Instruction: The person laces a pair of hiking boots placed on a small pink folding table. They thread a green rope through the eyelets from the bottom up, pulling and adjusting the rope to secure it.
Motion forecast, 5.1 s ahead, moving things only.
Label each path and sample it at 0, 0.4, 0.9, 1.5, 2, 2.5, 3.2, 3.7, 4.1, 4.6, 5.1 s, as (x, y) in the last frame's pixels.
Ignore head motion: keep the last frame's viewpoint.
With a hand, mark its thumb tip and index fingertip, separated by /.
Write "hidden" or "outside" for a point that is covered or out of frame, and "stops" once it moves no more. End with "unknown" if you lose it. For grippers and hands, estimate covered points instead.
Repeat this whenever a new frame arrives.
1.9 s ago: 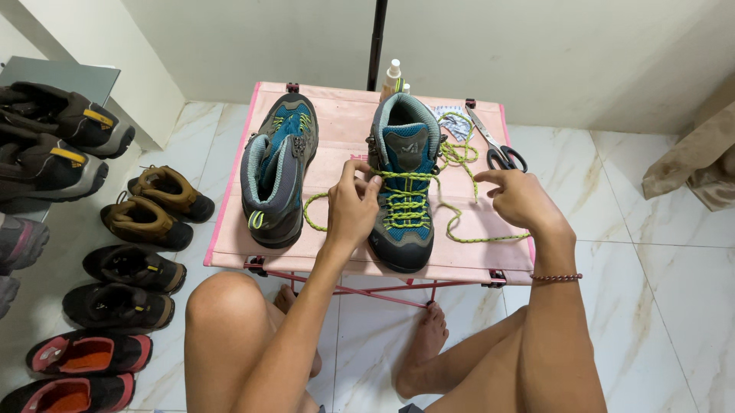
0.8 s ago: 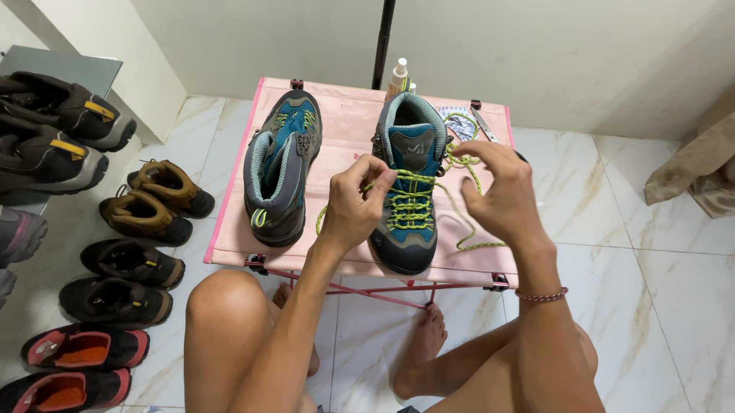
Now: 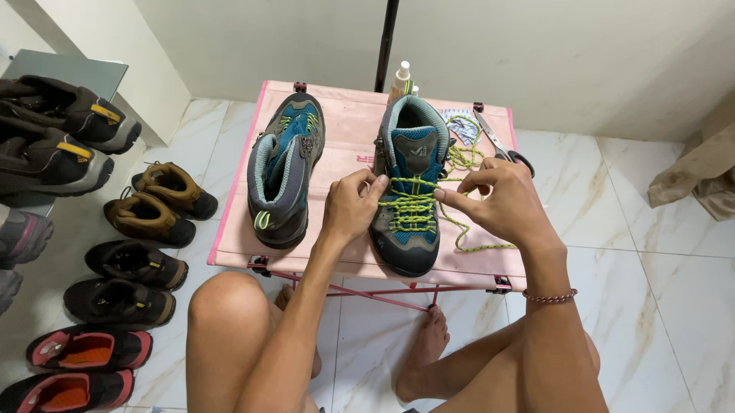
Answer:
green rope shoelace: (413, 201) (415, 196) (408, 194) (410, 200) (404, 204) (401, 200) (447, 206) (450, 208) (450, 208) (452, 215) (452, 216)
left hand: (383, 177)/(380, 190) (368, 168)/(362, 191) (389, 196)/(394, 207) (393, 172)/(385, 171) (372, 171)/(379, 169) (374, 171)/(379, 169) (370, 168)/(379, 167) (389, 171)/(389, 165) (392, 173)/(385, 160) (383, 171)/(384, 160) (380, 172)/(384, 159)
right hand: (440, 193)/(457, 193) (481, 181)/(486, 172) (390, 212)/(382, 183) (424, 177)/(424, 175) (406, 179)/(404, 175) (396, 176)/(393, 172) (389, 181)/(387, 179) (392, 180)/(389, 179) (394, 182)/(391, 181) stops

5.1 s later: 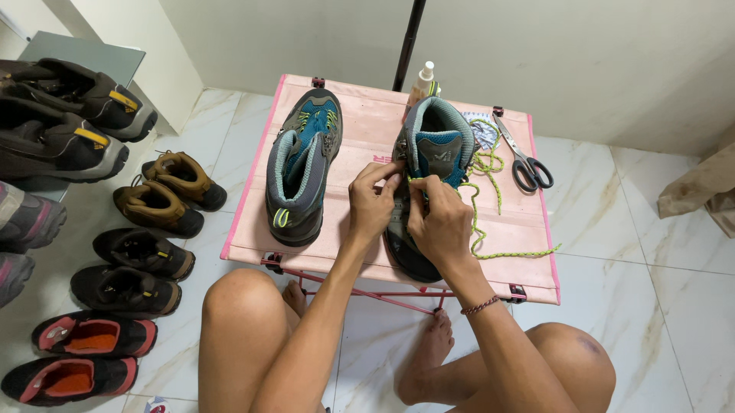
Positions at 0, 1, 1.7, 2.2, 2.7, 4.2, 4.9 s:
green rope shoelace: (473, 224) (424, 197) (423, 192) (419, 196) (419, 201) (414, 188) (421, 200)
left hand: (399, 174)/(404, 161) (390, 166)/(398, 162) (391, 168)/(398, 162) (382, 163)/(385, 166) (394, 173)/(399, 171) (370, 133)/(365, 136) (384, 172)/(389, 172)
right hand: (417, 185)/(414, 188) (411, 189)/(405, 184) (410, 185)/(402, 179) (410, 184)/(407, 173) (415, 186)/(412, 174) (417, 188)/(413, 178) (420, 188)/(421, 175)

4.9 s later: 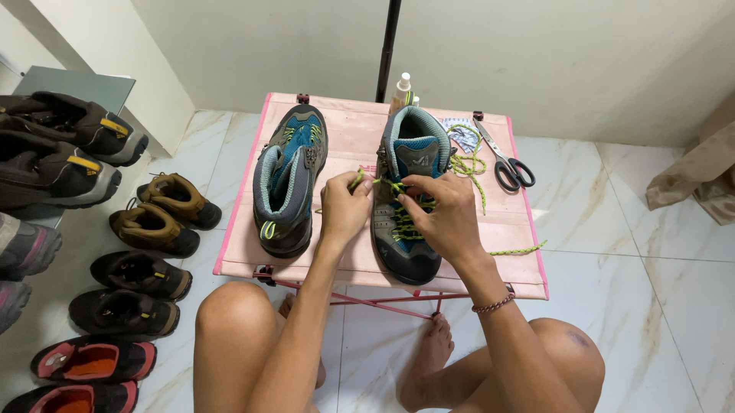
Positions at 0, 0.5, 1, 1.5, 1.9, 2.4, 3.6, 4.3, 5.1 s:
green rope shoelace: (404, 204) (404, 205) (402, 206) (414, 208) stops
left hand: (369, 180)/(374, 180) (377, 176)/(340, 173) (376, 176)/(374, 183) (384, 176)/(385, 178) (373, 169)/(369, 174) (374, 170)/(374, 170) (404, 180)/(404, 178) (367, 164)/(368, 175) (364, 162)/(366, 175)
right hand: (401, 193)/(401, 180) (412, 192)/(406, 186) (409, 192)/(408, 192) (442, 192)/(436, 200) (447, 184)/(441, 200) (438, 193)/(437, 199) (484, 180)/(474, 171) (481, 171)/(474, 164) (463, 195)/(451, 181)

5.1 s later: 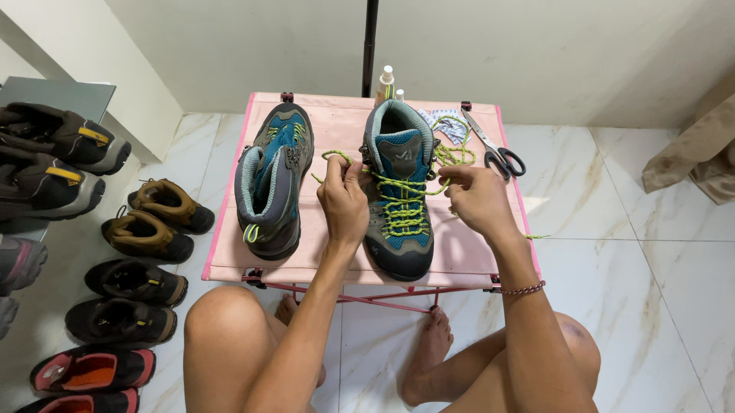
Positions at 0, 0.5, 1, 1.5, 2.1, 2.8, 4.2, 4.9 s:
teal and grey hiking boot: (399, 192) (383, 196) stops
green rope shoelace: (403, 202) (382, 204) (362, 182) (387, 206) (386, 197) (355, 184) (350, 193) (342, 193)
left hand: (347, 161)/(351, 173) (341, 155)/(345, 167) (417, 218)/(423, 200) (352, 190)/(364, 180) (360, 175)/(372, 179) (402, 207)/(407, 198) (413, 188)/(417, 198) (397, 202)/(410, 193)
right hand: (450, 189)/(437, 176) (422, 210)/(414, 197) (421, 218)/(414, 216) (451, 204)/(449, 208) (444, 204)/(441, 204) (407, 216)/(406, 207) (429, 186)/(422, 188) (444, 180)/(442, 185)

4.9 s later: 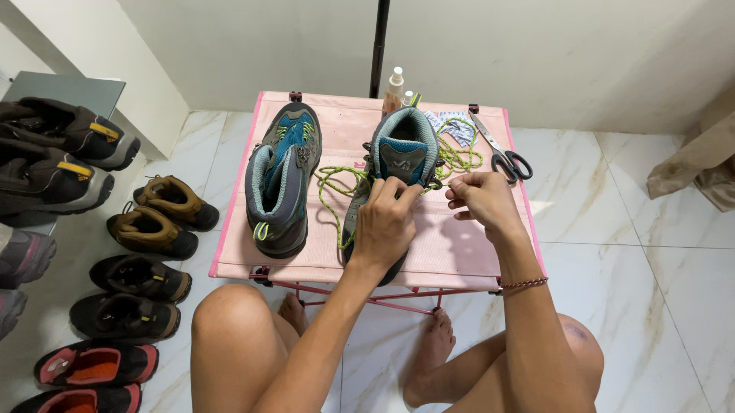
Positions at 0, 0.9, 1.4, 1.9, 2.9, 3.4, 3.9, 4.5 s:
green rope shoelace: (350, 193) (354, 191) (353, 192) (351, 192) (404, 206) (397, 207) stops
left hand: (406, 203)/(419, 195) (407, 204)/(417, 201) (410, 207)/(421, 203) (403, 209)/(424, 203) (398, 197)/(418, 188) (385, 182)/(385, 179) (377, 185)/(379, 181) (386, 185)/(386, 182)
right hand: (452, 183)/(450, 187) (544, 158)/(536, 156) (435, 192)/(438, 212) (458, 168)/(452, 188) (433, 185)/(425, 218) (436, 181)/(417, 209) (505, 156)/(498, 162) (434, 185)/(438, 178)

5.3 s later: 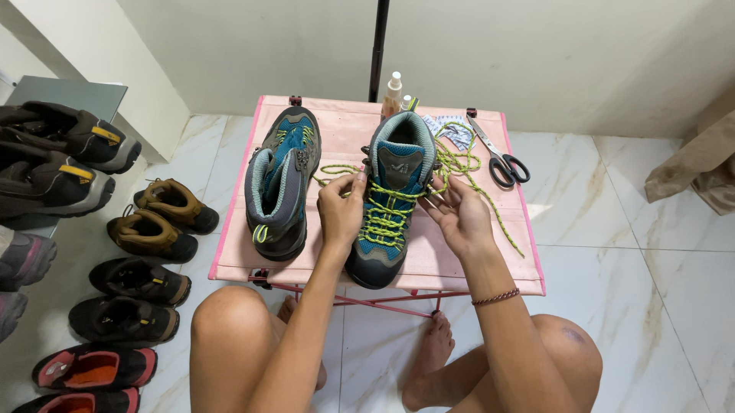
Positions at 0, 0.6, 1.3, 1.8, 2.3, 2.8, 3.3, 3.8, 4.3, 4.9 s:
green rope shoelace: (388, 211) (394, 213) (395, 214) (394, 215) (395, 214) (405, 206) (405, 207) (411, 180) (413, 203) (404, 207)
left hand: (363, 174)/(367, 178) (357, 171)/(357, 177) (357, 174)/(359, 179) (360, 175)/(362, 186) (362, 168)/(364, 168) (410, 194)/(412, 193) (420, 188)/(424, 187) (429, 209)/(434, 202) (415, 190)/(411, 186) (392, 175)/(391, 184)
right hand: (449, 176)/(439, 177) (452, 170)/(443, 169) (457, 166)/(446, 168) (458, 165)/(450, 176) (457, 160)/(452, 153) (462, 170)/(475, 193) (411, 193)/(416, 174) (425, 202)/(421, 178) (449, 187)/(439, 180) (438, 177)/(436, 170)

